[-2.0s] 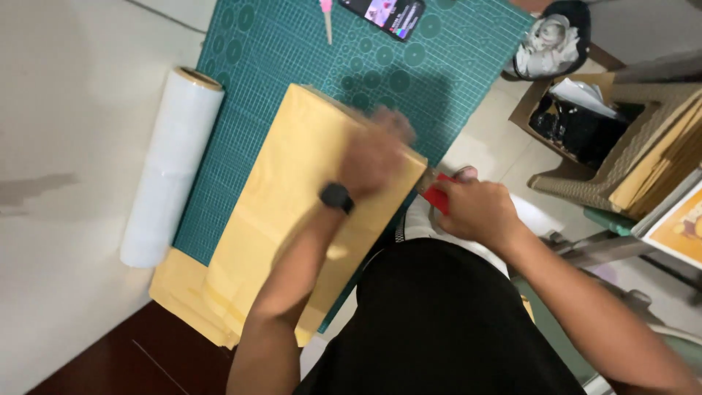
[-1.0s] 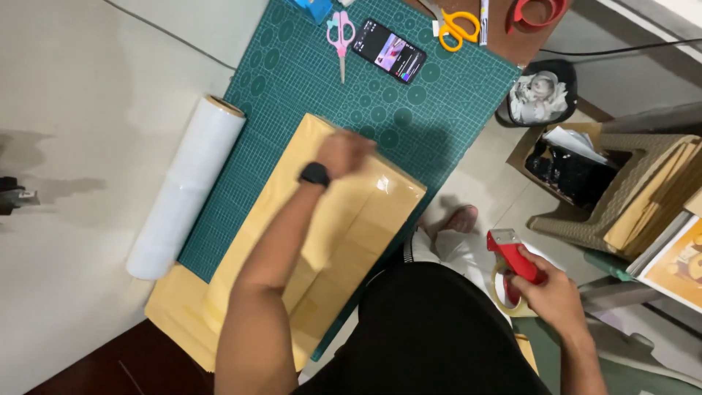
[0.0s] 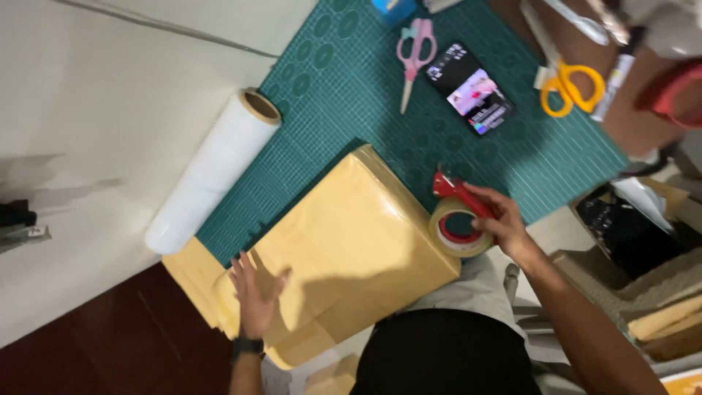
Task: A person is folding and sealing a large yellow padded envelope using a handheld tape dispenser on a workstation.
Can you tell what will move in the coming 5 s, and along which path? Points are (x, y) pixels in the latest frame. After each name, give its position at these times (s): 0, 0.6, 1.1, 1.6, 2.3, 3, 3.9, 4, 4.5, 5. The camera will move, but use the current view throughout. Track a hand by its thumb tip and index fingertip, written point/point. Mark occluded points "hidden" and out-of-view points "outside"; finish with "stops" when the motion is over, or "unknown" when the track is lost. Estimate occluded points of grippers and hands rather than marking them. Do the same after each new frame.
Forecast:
large yellow padded envelope: (346, 258) (343, 267) (338, 260) (331, 260) (316, 262) (340, 277) (352, 272) (352, 276) (353, 273) (345, 291)
red handheld tape dispenser with clear tape: (461, 216) (427, 171) (406, 142) (539, 204) (539, 186) stops
left hand: (285, 278)/(242, 254) (323, 307)/(276, 272) (323, 305)/(275, 270) (244, 266)/(231, 253) (252, 226)/(263, 239) (311, 311)/(326, 329) (381, 297)/(369, 272) (382, 297)/(370, 271) (400, 311)/(391, 288) (400, 322)/(388, 299)
right hand: (472, 223)/(467, 185) (440, 179)/(442, 145) (415, 155)/(420, 116) (522, 236)/(547, 199) (415, 261)/(422, 256) (304, 174)/(325, 152) (502, 356)/(485, 328) (488, 368)/(473, 329) (458, 330)/(463, 325) (462, 345)/(486, 342)

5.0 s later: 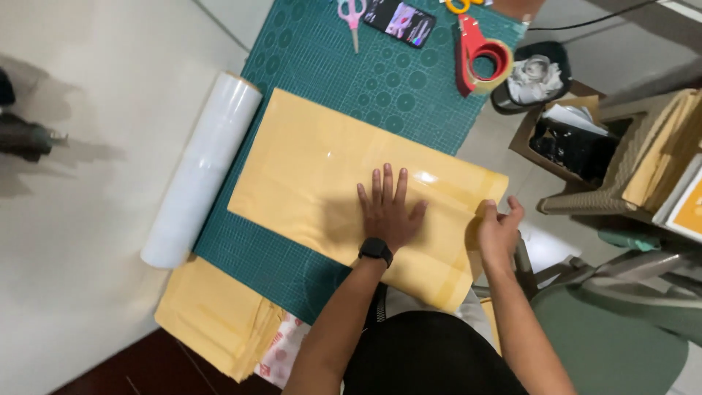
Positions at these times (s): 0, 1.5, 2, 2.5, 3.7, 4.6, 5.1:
left hand: (426, 202)/(405, 170) (440, 224)/(444, 192) (442, 228)/(447, 213) (449, 209)/(452, 202) (448, 216)/(456, 195) (456, 219)/(461, 203) (465, 218)/(463, 206)
right hand: (491, 201)/(511, 199) (464, 190)/(444, 206) (463, 172)/(440, 191) (458, 176)/(450, 187) (455, 197)/(451, 177) (454, 190)/(457, 173) (453, 191)/(454, 186)

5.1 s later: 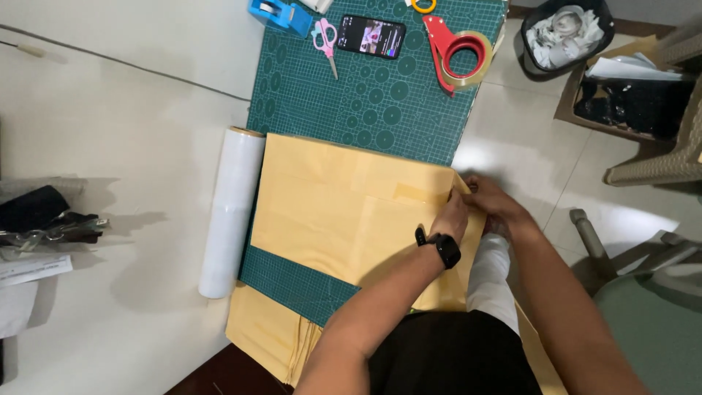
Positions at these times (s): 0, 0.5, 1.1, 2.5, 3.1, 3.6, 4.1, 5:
left hand: (455, 229)/(456, 214) (452, 236)/(447, 222) (460, 222)/(457, 213) (467, 208)/(458, 205) (461, 230)/(458, 216) (455, 233)/(453, 218) (453, 239)/(448, 226) (449, 241)/(445, 228)
right hand: (453, 196)/(457, 189) (463, 187)/(459, 187) (459, 194)/(457, 199) (452, 227)/(454, 207) (444, 236)/(450, 222) (443, 315)/(452, 279) (448, 280)/(445, 277) (438, 305)/(432, 293)

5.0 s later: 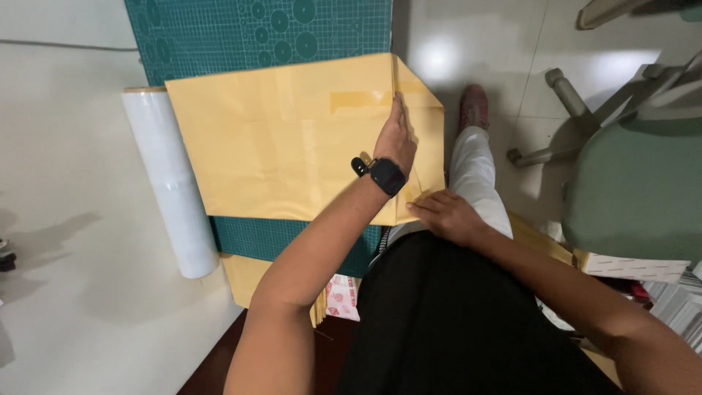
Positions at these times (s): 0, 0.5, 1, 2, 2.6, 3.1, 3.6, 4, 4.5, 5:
left hand: (410, 147)/(405, 134) (408, 150)/(403, 138) (407, 152)/(403, 139) (414, 161)/(405, 135) (413, 155)/(403, 138) (410, 157)/(401, 142) (413, 155)/(406, 139) (414, 145)/(424, 114) (412, 160)/(434, 101) (411, 131)/(434, 101)
right hand: (419, 218)/(410, 208) (413, 221)/(403, 216) (406, 198)/(411, 197) (435, 179)/(441, 174) (396, 187)/(402, 177) (402, 183)/(415, 180) (461, 130)/(460, 138) (428, 156)/(433, 152) (410, 167)/(410, 164) (396, 170)/(397, 163)

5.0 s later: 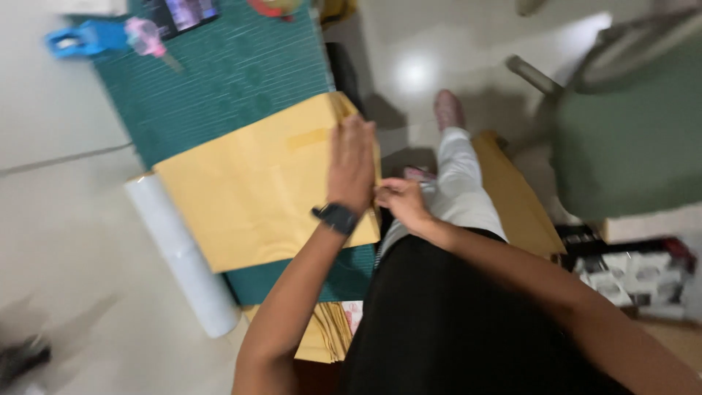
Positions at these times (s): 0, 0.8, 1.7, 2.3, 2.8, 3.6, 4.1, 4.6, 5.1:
large yellow padded envelope: (272, 184) (271, 184) (277, 194) (270, 194) (261, 192) (240, 173) (237, 174) (247, 172) (275, 179)
red handheld tape dispenser with clear tape: (276, 7) (276, 7) (276, 7) outside outside (383, 67) (359, 52) (391, 103) (410, 205)
left hand: (362, 154)/(373, 124) (361, 163)/(350, 124) (375, 170)/(375, 158) (381, 164)/(380, 164) (367, 163)/(370, 154) (346, 149)/(355, 146) (351, 150)/(359, 141) (352, 156)/(359, 145) (356, 158)/(373, 141)
right hand: (374, 190)/(375, 183) (375, 190)/(367, 185) (381, 195)/(370, 188) (266, 39)/outside outside (385, 53)/(367, 50) (347, 44)/(336, 61) (394, 95)/(378, 79) (416, 205)/(408, 178)

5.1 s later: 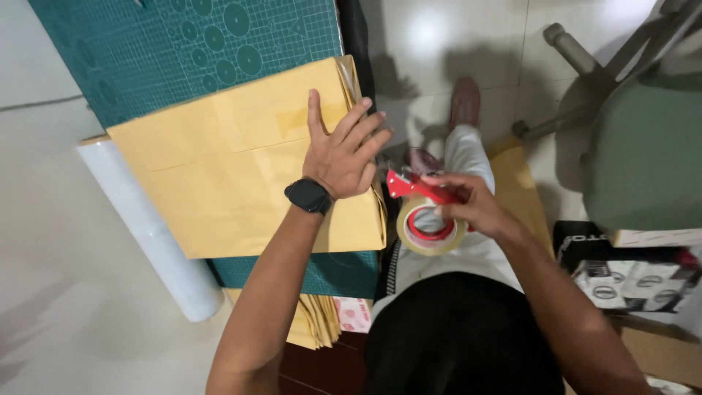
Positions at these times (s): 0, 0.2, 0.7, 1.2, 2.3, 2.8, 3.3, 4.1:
large yellow padded envelope: (261, 165) (259, 161) (258, 157) (254, 170) (259, 172) (263, 182) stops
red handheld tape dispenser with clear tape: (426, 211) (415, 216) (420, 244) (413, 307) (429, 283) (469, 256) (467, 195) (435, 51)
left hand: (367, 152)/(392, 132) (368, 156)/(379, 147) (369, 156)/(364, 155) (368, 158)/(362, 158) (377, 284)/(358, 270) (423, 252)/(419, 225) (390, 174)/(398, 177) (287, 15)/(278, 25)
right hand: (434, 213)/(426, 177) (421, 215)/(411, 182) (431, 243)/(414, 214) (422, 318)/(409, 288) (433, 291)/(413, 263) (488, 279)/(469, 250) (493, 226)/(471, 181) (445, 48)/(421, 11)

